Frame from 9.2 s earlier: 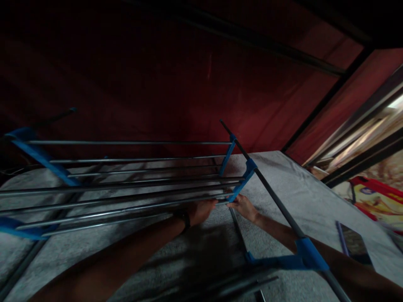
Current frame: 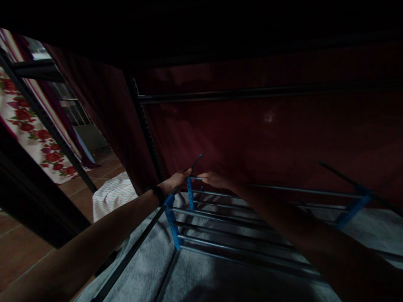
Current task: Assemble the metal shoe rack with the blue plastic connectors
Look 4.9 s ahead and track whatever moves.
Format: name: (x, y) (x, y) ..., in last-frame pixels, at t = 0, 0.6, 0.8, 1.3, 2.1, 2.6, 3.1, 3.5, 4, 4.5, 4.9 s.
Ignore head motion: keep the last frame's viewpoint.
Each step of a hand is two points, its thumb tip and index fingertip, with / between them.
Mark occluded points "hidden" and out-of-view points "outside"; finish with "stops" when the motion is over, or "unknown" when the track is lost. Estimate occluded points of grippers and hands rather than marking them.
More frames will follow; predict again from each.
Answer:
metal shoe rack with blue connectors: (253, 232) (255, 233) (255, 234) (255, 235) (274, 246) (275, 247) (269, 236) (270, 238) (272, 240) (276, 249) (295, 291)
right hand: (203, 181)/(196, 182) (203, 182)/(198, 184) (204, 184)/(198, 180) (200, 182)/(201, 185) (286, 176)/(270, 170) outside/(395, 207) outside outside/(402, 224) outside/(399, 223) outside/(392, 221) outside/(382, 213)

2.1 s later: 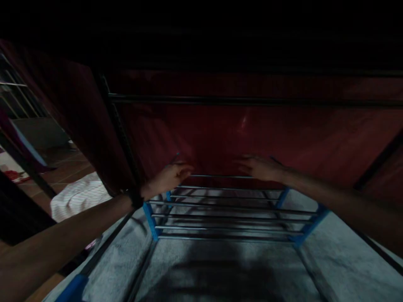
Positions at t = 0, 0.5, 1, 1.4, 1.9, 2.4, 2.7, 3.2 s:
metal shoe rack with blue connectors: (227, 220) (231, 223) (226, 215) (226, 216) (227, 217) (229, 222) (235, 244) (221, 234)
left hand: (189, 173)/(194, 171) (265, 204)/(267, 198) (292, 212)/(291, 214) (295, 207)/(292, 207) (293, 207)/(291, 209) (295, 208)/(290, 210) (282, 213)/(281, 197) (153, 187)/(153, 197)
right hand: (237, 169)/(228, 165) (308, 190)/(300, 185) (314, 190)/(304, 193) (312, 192)/(303, 195) (310, 192)/(301, 194) (309, 192)/(299, 194) (304, 196)/(292, 189) (221, 211)/(218, 208)

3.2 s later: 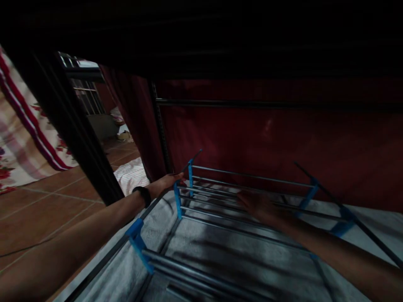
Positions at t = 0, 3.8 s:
metal shoe rack with blue connectors: (236, 222) (245, 277)
left hand: (185, 173)/(184, 181) (138, 214)/(146, 226)
right hand: (238, 202)/(236, 200) (259, 255)/(249, 250)

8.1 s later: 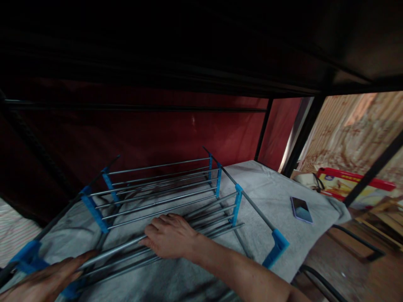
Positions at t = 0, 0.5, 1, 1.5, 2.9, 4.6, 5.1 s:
metal shoe rack with blue connectors: (173, 208) (173, 208) (173, 208) (170, 214) (169, 216) hidden (166, 231)
thin metal rod: (120, 248) (113, 247) (149, 220) (153, 221) (170, 220) (159, 224) (159, 224)
thin metal rod: (186, 245) (186, 245) (186, 245) (186, 245) (186, 245) (180, 249) (195, 251)
right hand: (139, 245)/(150, 236) (132, 252)/(138, 237) (124, 234)/(125, 233) (127, 237)/(119, 231) (122, 239)/(119, 233) (225, 243)/(224, 235) (224, 258)/(220, 254)

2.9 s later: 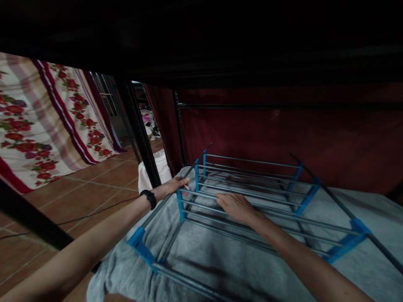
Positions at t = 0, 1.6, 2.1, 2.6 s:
metal shoe rack with blue connectors: (239, 203) hidden (246, 215) (246, 215)
thin metal rod: (252, 244) (240, 237) (256, 249) (251, 253)
right hand: (219, 201)/(215, 196) (301, 272)/(301, 262) (298, 285)/(292, 278) (316, 298)/outside

